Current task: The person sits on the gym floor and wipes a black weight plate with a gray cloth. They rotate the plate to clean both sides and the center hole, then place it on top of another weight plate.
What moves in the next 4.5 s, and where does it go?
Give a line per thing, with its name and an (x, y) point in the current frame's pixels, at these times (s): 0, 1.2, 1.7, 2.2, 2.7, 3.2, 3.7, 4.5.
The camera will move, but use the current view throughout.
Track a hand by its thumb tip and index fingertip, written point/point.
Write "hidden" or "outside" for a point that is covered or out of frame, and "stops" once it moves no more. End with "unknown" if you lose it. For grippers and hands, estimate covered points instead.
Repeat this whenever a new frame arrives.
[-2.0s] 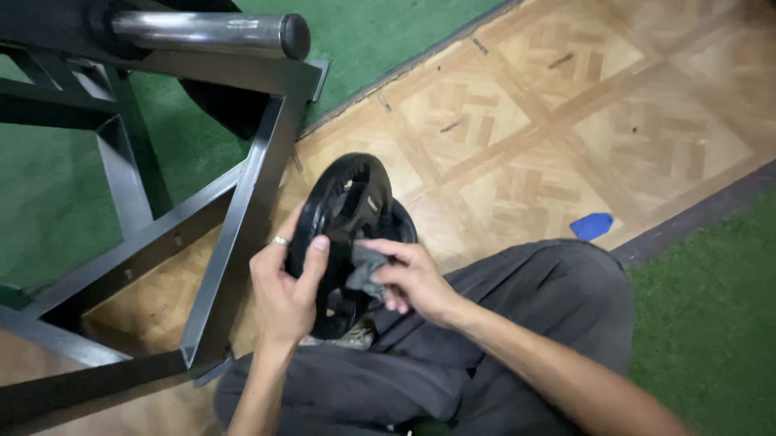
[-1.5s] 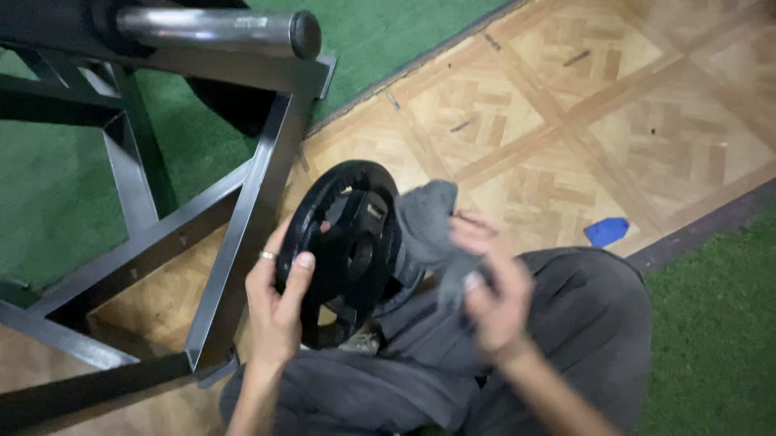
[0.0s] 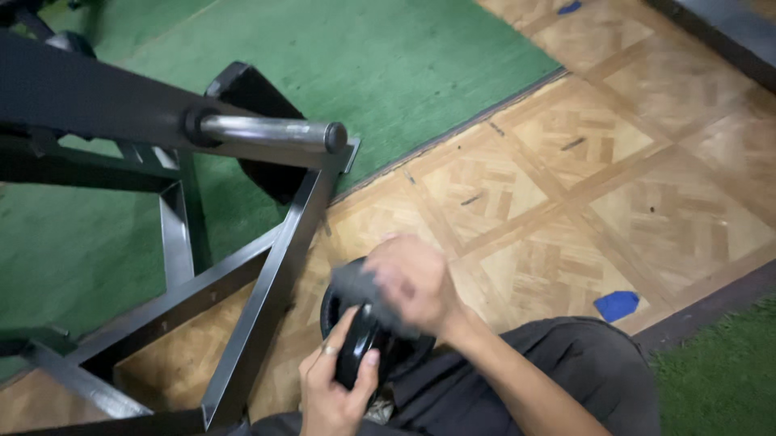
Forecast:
black weight plate: (364, 337) (359, 319) (364, 330) (359, 307) (356, 320) (352, 309) (355, 360) (392, 349)
gray cloth: (364, 291) (414, 268) (341, 302) (428, 248) (401, 273) (389, 245) (341, 298) (472, 278)
left hand: (374, 360)/(358, 319) (361, 339)/(337, 322) (345, 350)/(333, 328) (358, 337)/(332, 316) (352, 331)/(329, 312) (350, 339)/(326, 317) (327, 350)/(334, 321) (402, 318)/(420, 304)
right hand: (387, 280)/(371, 270) (403, 288)/(391, 258) (363, 282)/(356, 258) (384, 256)/(386, 261) (433, 263)/(420, 245) (400, 260)/(395, 244) (368, 310)/(339, 294) (519, 285)/(493, 273)

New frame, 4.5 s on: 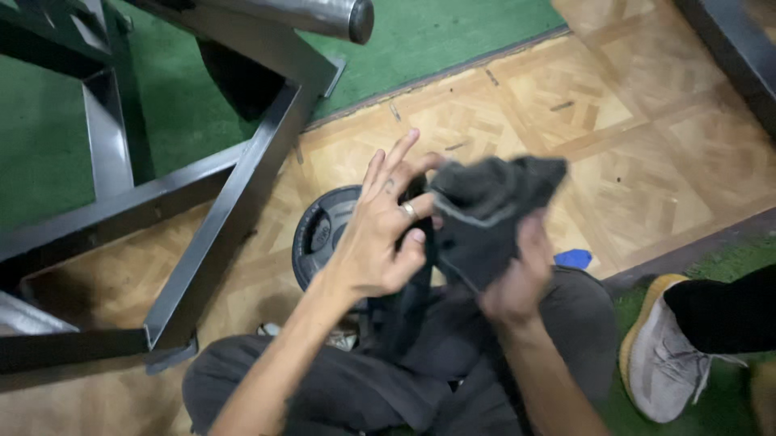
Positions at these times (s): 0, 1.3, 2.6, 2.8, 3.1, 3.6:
black weight plate: (406, 272) (336, 286) (347, 258) (345, 242) (350, 239) (324, 208)
gray cloth: (487, 212) (353, 257) (352, 183) (353, 262) (344, 241) (339, 241)
left hand: (424, 240)/(441, 229) (335, 308)/(334, 284) (324, 272)/(314, 230) (303, 277)/(303, 237) (322, 265)/(319, 220) (312, 258)/(323, 184)
right hand: (537, 223)/(511, 209) (397, 278)/(359, 260) (374, 202)/(372, 185) (373, 263)/(368, 255) (373, 240)/(354, 223) (363, 239)/(357, 229)

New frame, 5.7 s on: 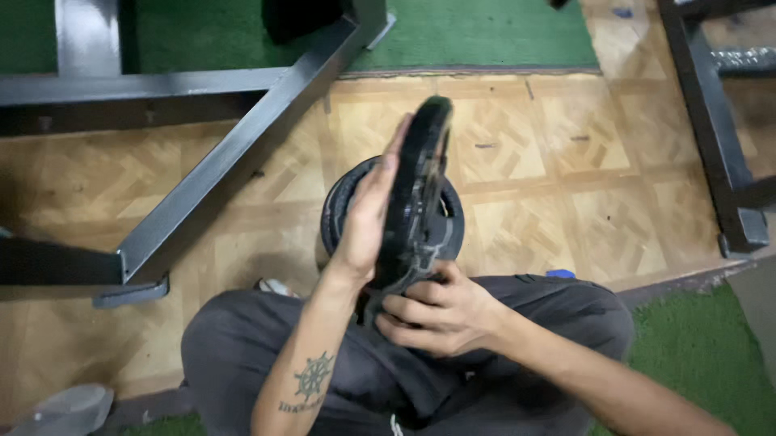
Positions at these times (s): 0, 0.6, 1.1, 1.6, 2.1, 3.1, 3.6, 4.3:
black weight plate: (415, 194) (414, 197) (426, 193) (431, 198) (478, 194) (449, 206) (454, 220) (446, 231)
gray cloth: (394, 285) (434, 290) (431, 306) (430, 310) (453, 278) (449, 268) (446, 273) (476, 244)
left hand: (392, 165)/(413, 129) (395, 189)/(392, 146) (396, 193)/(407, 161) (409, 199)/(410, 161) (470, 221)/(441, 147) (417, 232)/(421, 179) (433, 232)/(415, 176) (436, 242)/(411, 194)
right hand: (407, 336)/(383, 327) (452, 293)/(437, 282) (453, 315)/(430, 300) (442, 311)/(440, 298) (468, 280)/(454, 265) (454, 273)/(449, 260) (452, 271)/(453, 266) (476, 261)/(475, 248)

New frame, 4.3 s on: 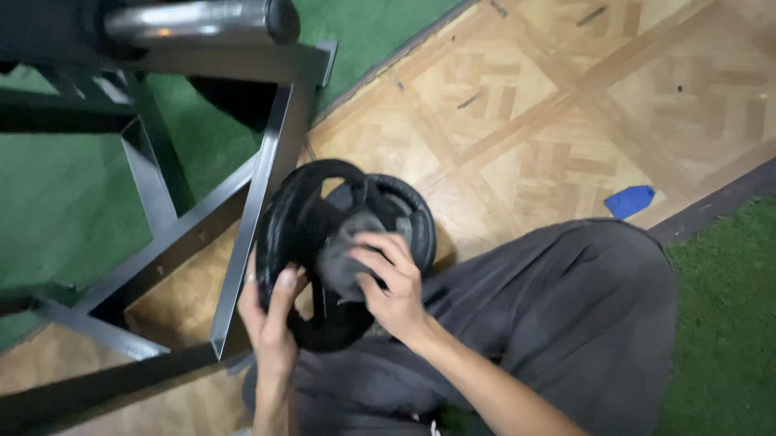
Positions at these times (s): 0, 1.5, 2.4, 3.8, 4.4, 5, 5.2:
black weight plate: (318, 254) (338, 252) (324, 235) (351, 242) (342, 229) stops
gray cloth: (348, 254) (376, 231) (322, 278) (391, 321) (380, 309) (388, 275) (390, 307)
left hand: (289, 276)/(274, 240) (313, 268)/(288, 229) (269, 270)/(284, 221) (311, 238)/(322, 199) (286, 221)/(301, 188) (296, 227)/(308, 192) (291, 204)/(310, 178)
right hand: (359, 268)/(345, 259) (381, 212)/(363, 195) (331, 305)/(309, 293) (390, 288)/(380, 291) (400, 317)/(371, 289) (396, 288)/(378, 275) (369, 303)/(363, 280)

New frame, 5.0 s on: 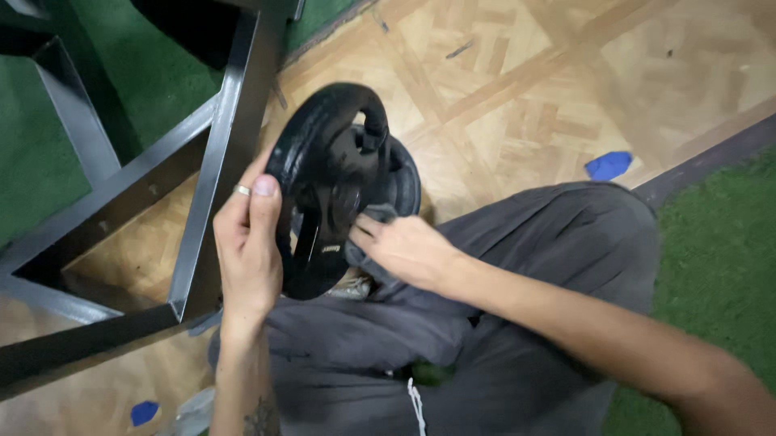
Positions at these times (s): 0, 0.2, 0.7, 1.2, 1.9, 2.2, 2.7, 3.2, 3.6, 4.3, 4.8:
black weight plate: (330, 189) (328, 186) (310, 175) (314, 181) (382, 182) (348, 172) (301, 149) (277, 157) (272, 174) (299, 169) (319, 179)
gray cloth: (369, 240) (370, 273) (367, 219) (383, 254) (474, 175) (391, 172) (284, 128) (246, 98) (304, 84) (367, 122) (372, 90)
left hand: (272, 182)/(285, 141) (266, 153)/(288, 124) (235, 142)/(254, 137) (253, 161)/(266, 123) (369, 224)/(312, 210) (333, 183)/(296, 190) (298, 207)/(280, 204) (311, 204)/(287, 195) (299, 229)/(280, 227) (308, 236)/(291, 235) (306, 234)/(275, 214)
right hand: (376, 254)/(357, 239) (347, 269)/(342, 244) (381, 234)/(360, 230) (375, 277)/(363, 247) (477, 201)/(448, 141) (392, 163)/(362, 132) (285, 184)/(238, 166) (265, 117)/(237, 124) (297, 52)/(296, 45) (354, 76)/(341, 83) (381, 56)/(387, 85)

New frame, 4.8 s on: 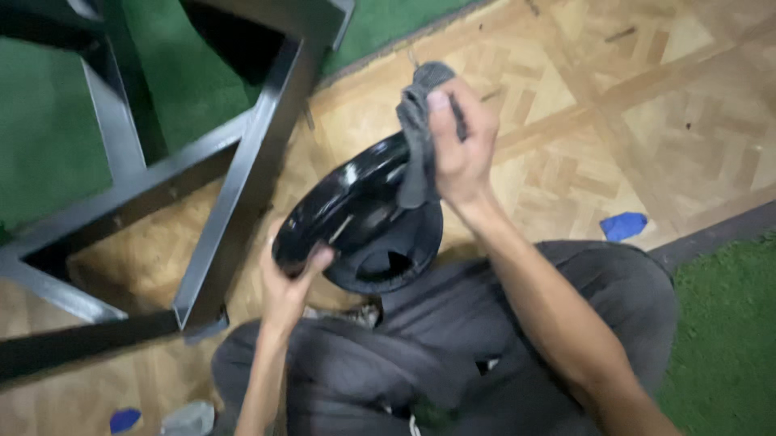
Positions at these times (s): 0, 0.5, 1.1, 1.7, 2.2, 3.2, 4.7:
gray cloth: (421, 131) (370, 124) (407, 109) (406, 155) (382, 171) (391, 162) (383, 201)
left hand: (330, 255)/(302, 233) (346, 234)/(324, 220) (348, 245)/(321, 247) (323, 204)/(326, 165) (322, 199)/(326, 158) (336, 204)/(338, 173) (319, 203)/(318, 168)
right hand: (436, 102)/(435, 126) (354, 177)/(352, 168) (392, 138)/(376, 138) (379, 182)/(397, 144) (363, 191)/(346, 170) (391, 166)/(409, 159) (381, 203)/(393, 185)

